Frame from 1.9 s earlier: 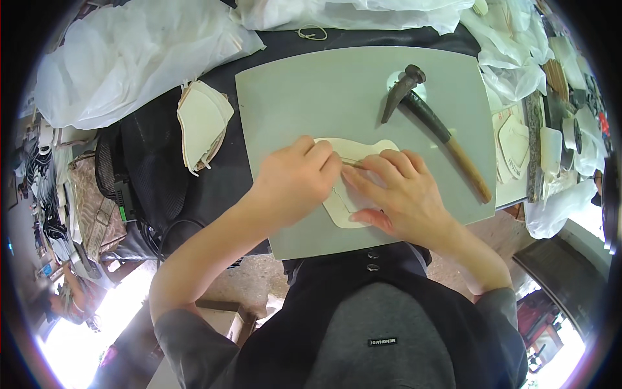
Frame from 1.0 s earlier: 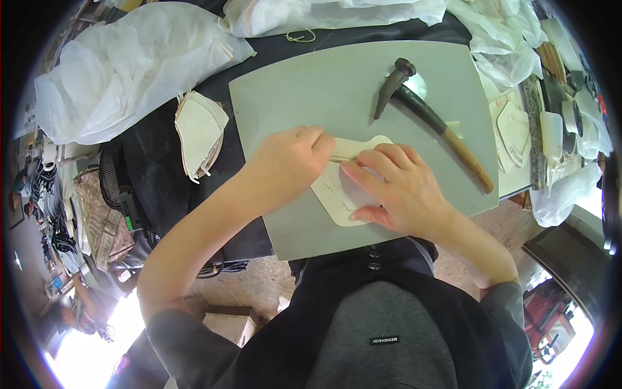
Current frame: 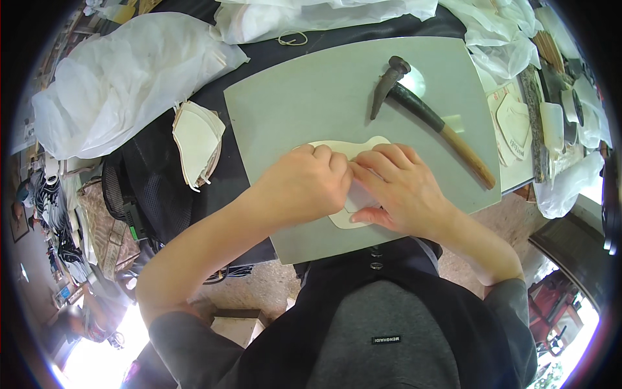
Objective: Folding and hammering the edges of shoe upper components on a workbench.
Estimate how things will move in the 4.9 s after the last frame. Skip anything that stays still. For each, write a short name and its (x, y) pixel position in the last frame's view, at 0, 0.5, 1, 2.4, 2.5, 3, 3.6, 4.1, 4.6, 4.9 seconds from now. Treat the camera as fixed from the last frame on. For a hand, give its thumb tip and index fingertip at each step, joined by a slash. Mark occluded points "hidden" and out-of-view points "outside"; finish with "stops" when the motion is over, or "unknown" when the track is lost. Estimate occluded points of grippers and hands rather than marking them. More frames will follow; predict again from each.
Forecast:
hammer with black-taped wooden handle: (430, 117) (430, 117) (430, 117) (394, 146) (396, 148) (385, 167) (376, 156) (386, 162) (384, 165) (383, 160)
left hand: (321, 182)/(325, 173) (321, 171)/(322, 163) (317, 182)/(321, 163) (319, 181)/(322, 161) (321, 181)/(322, 162) (323, 179)/(323, 164) (320, 186)/(314, 169) (316, 187)/(306, 172) (312, 151)/(314, 126) (306, 144)/(311, 128)
right hand: (359, 218)/(354, 171) (360, 216)/(352, 170) (363, 210)/(338, 165) (398, 155)/(404, 142) (385, 167)/(397, 153) (381, 175)/(402, 164) (373, 172)/(396, 161) (387, 173)/(404, 161) (383, 172)/(405, 163) (382, 165)/(402, 156)

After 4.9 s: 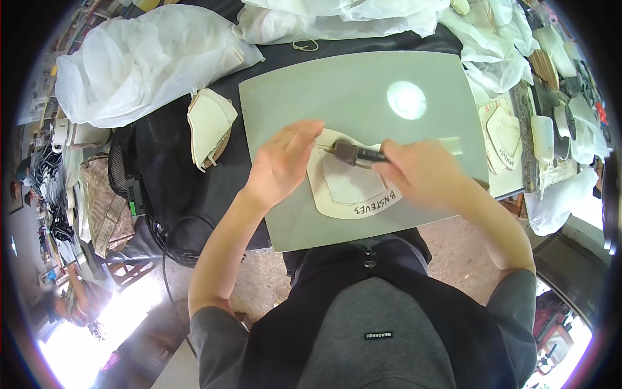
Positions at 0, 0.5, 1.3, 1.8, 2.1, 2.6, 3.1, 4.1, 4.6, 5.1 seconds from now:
hammer with black-taped wooden handle: (379, 158) (434, 128) stops
cream folding template with black lettering: (350, 177) (345, 176) (339, 163) (336, 153) (332, 159) (339, 165) (345, 163) (363, 178) (370, 182) (370, 182)
cream shoe upper piece: (351, 179) (351, 179) (341, 167) (362, 172) (290, 81) (296, 76) stops
cream shoe upper piece: (210, 124) (210, 124) (210, 124) (210, 124) (210, 124) (215, 113) (360, 180) (365, 184) stops
left hand: (310, 140)/(317, 124) (303, 176)/(303, 158) (321, 166)/(313, 155) (334, 166)/(336, 160) (265, 80)/(242, 69) (219, 124)/(207, 113) (346, 216)/(351, 199) (357, 182)/(362, 172) (355, 183)/(359, 174) (356, 185)/(353, 177)
right hand: (378, 163)/(397, 157) (375, 206)/(380, 150) (346, 206)/(375, 142) (345, 207)/(374, 143) (344, 211)/(368, 146) (367, 210)/(372, 157) (375, 155)/(365, 145) (400, 203)/(407, 192) (397, 203)/(407, 194) (400, 209)/(386, 199)

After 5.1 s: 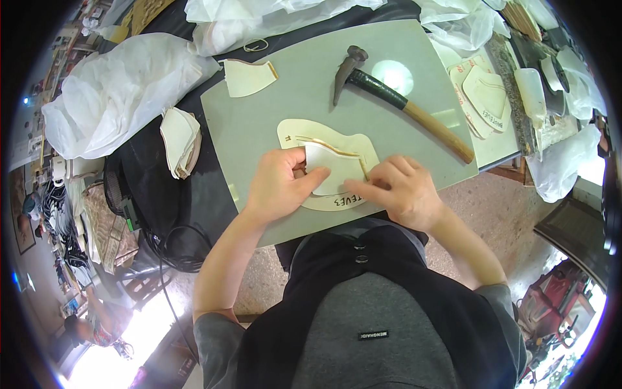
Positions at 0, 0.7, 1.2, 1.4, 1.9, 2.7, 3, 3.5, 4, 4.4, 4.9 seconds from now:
cream shoe upper piece: (333, 171) (332, 172) (338, 174) (336, 175) (344, 171) (348, 179) (345, 179) (341, 174) (346, 176) stops
left hand: (324, 172)/(323, 164) (318, 174)/(303, 179) (323, 177)/(310, 186) (320, 178)/(309, 187) (339, 166)/(335, 149) (350, 175)/(357, 171) (350, 174)/(353, 166) (325, 170)/(323, 150) (337, 166)/(342, 155) (338, 171)/(352, 164) (336, 174)/(351, 162)
right hand: (377, 191)/(356, 182) (385, 192)/(352, 187) (396, 193)/(388, 172) (387, 191)/(381, 169) (379, 191)/(381, 174) (378, 192)/(379, 174) (389, 193)/(367, 180) (389, 194)/(365, 179) (384, 189)/(363, 164) stops

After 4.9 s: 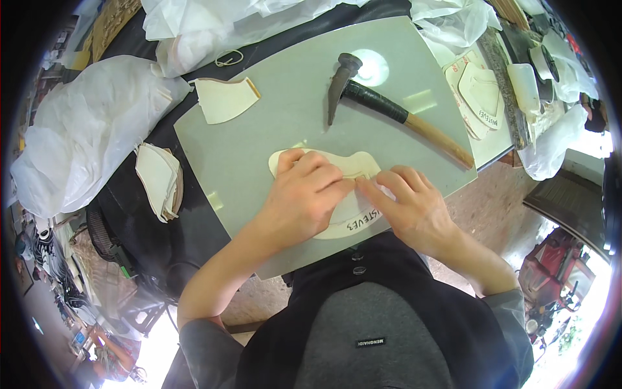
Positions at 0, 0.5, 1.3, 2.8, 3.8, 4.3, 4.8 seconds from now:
hammer with black-taped wooden handle: (397, 112) (399, 111) (409, 186) (415, 188) (393, 181) (386, 176) (377, 170)
left hand: (334, 195)/(350, 182) (336, 198)/(344, 184) (329, 195)/(344, 181) (319, 188)/(325, 176) (315, 186)/(314, 177) (311, 189)/(310, 179) (311, 189)/(309, 177)
right hand: (388, 207)/(364, 181) (387, 112)/(386, 84) (402, 197)/(424, 191) (390, 200)/(411, 193) (381, 194)/(401, 186) (377, 190)/(398, 180) (370, 186)/(391, 175)

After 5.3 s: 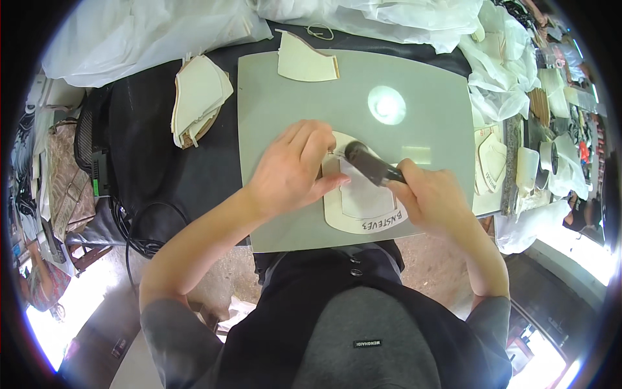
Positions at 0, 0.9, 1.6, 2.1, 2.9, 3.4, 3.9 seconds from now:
hammer with black-taped wooden handle: (396, 175) (415, 209) (445, 149) (448, 156) stops
cream shoe upper piece: (364, 192) (361, 191) (362, 190) (350, 191) (319, 185) (329, 173) (350, 185)
left hand: (343, 177)/(331, 145) (334, 187)/(346, 147) (328, 157)/(340, 147) (323, 169)/(340, 156) (295, 171)/(303, 158) (316, 156)/(314, 146) (319, 143)/(315, 140)
right hand: (389, 185)/(409, 180) (427, 212)/(434, 208) (430, 162)/(443, 151) (361, 200)/(365, 184) (331, 200)/(333, 183) (334, 188)/(340, 174) (357, 199)/(362, 185)

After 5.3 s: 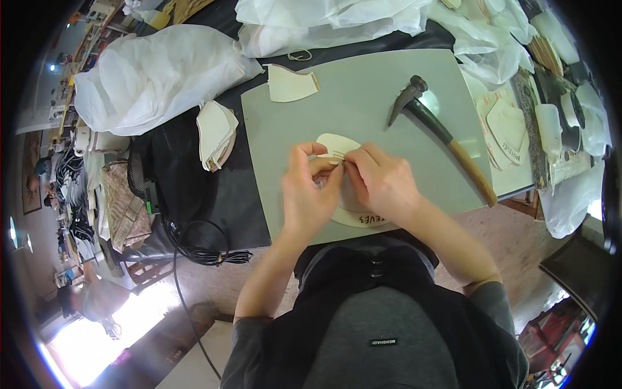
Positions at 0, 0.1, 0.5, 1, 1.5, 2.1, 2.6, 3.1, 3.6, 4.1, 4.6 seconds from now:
hammer with black-taped wooden handle: (441, 132) (441, 132) (441, 132) (441, 132) (441, 132) (441, 132) (441, 132) (441, 132) (441, 132) (412, 141) (391, 166)
cream shoe upper piece: (351, 190) (352, 190) (355, 188) (359, 188) (358, 189) (355, 188) (352, 190) (351, 190) (363, 191) stops
left hand: (337, 167)/(321, 150) (339, 167)/(323, 151) (342, 165)/(326, 149) (341, 165)/(326, 147) (342, 165)/(325, 148) (337, 165)/(342, 157) (330, 184)/(344, 168) (327, 180)/(339, 163) (327, 180)/(338, 164) (335, 176)/(339, 162) (339, 174)/(339, 164)
right hand: (353, 167)/(351, 161) (353, 168)/(350, 161) (354, 166)/(357, 160) (360, 167)/(361, 161) (363, 167)/(359, 161) (375, 192)/(362, 174) (368, 199)/(355, 170) (369, 200)/(355, 171) (411, 158)/(401, 123) (403, 147)/(408, 136) (379, 173)/(395, 163)

